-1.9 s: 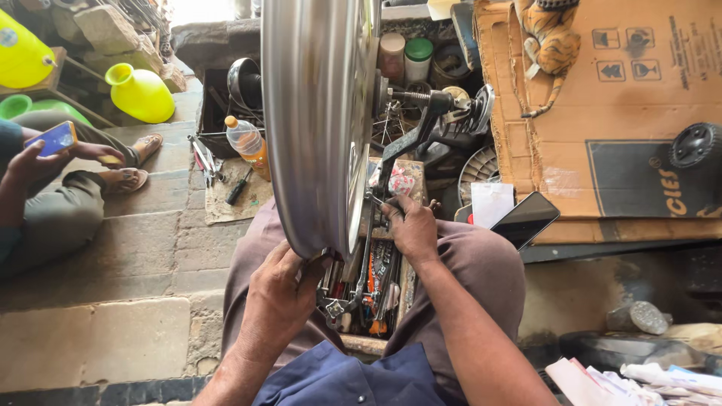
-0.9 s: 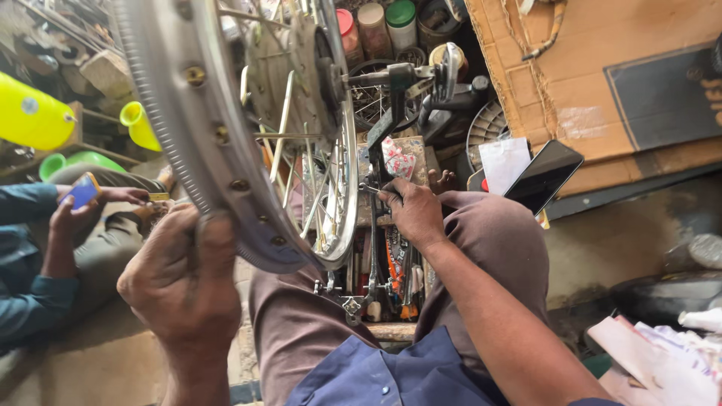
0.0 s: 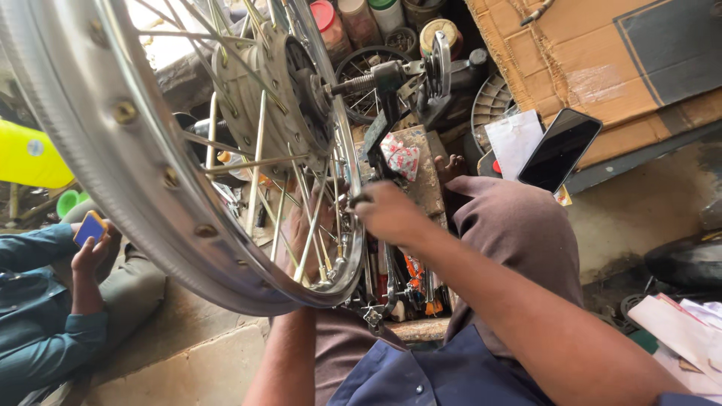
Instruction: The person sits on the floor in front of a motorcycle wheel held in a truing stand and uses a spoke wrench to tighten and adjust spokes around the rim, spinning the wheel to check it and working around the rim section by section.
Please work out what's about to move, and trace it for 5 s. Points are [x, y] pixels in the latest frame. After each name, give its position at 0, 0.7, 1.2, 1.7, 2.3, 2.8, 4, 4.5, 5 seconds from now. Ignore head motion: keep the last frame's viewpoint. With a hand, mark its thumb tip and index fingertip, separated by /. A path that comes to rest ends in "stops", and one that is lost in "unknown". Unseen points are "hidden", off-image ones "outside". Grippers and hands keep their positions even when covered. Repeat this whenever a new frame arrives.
silver spoked motorcycle wheel: [231, 118] [239, 137] [234, 120] [238, 127] [241, 141] [230, 123] [249, 126] [250, 137] [260, 132]
small metal spoke wrench: [349, 206] [353, 207] [357, 207] [360, 213] [364, 219] [347, 229] [359, 228] [357, 229] [390, 205]
left hand: [312, 211]/[313, 189] [314, 204]/[317, 213] [321, 203]/[332, 215] [316, 222]/[311, 200] [326, 204]/[325, 193] [320, 207]/[322, 200] [320, 205]/[308, 187] [322, 209]/[312, 194] [327, 207]/[320, 200]
right hand: [359, 206]/[358, 210] [350, 196]/[347, 188] [364, 214]/[360, 208] [362, 190]/[362, 180] [374, 188]/[369, 174] [354, 225]/[356, 222] [372, 223]/[365, 221] [368, 201]/[367, 190] [397, 164]/[389, 157]

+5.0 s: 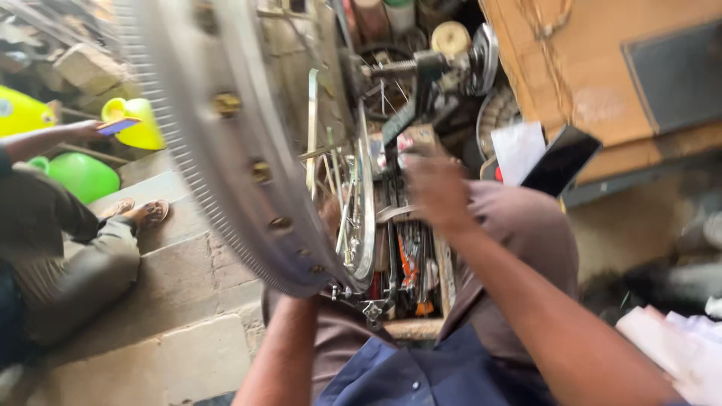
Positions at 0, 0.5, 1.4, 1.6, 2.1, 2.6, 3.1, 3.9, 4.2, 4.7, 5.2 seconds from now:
silver spoked motorcycle wheel: [271, 113] [318, 130] [308, 98] [308, 98] [308, 98] [308, 98] [326, 55] [350, 49] stops
small metal spoke wrench: [395, 200] [426, 181] hidden hidden hidden hidden hidden [538, 197] [591, 231] [599, 229] [597, 229]
left hand: [330, 197]/[323, 189] [234, 43]/[212, 31] [335, 279]/[317, 265] [338, 274]/[321, 259] [348, 281]/[347, 281] [348, 277]/[352, 277] [264, 152]/[232, 133] [270, 32]/[272, 34] [339, 151]/[310, 120] [365, 151]/[351, 126] [366, 152]/[353, 130]
right hand: [406, 160]/[398, 153] [425, 188]/[416, 176] [404, 181]/[405, 178] [404, 180]/[404, 177] [414, 184]/[416, 172] [437, 174]/[438, 160] [434, 79]/[435, 61] [523, 193]/[511, 172] [544, 179]/[543, 160] [558, 179]/[562, 166] [540, 176]/[546, 168]

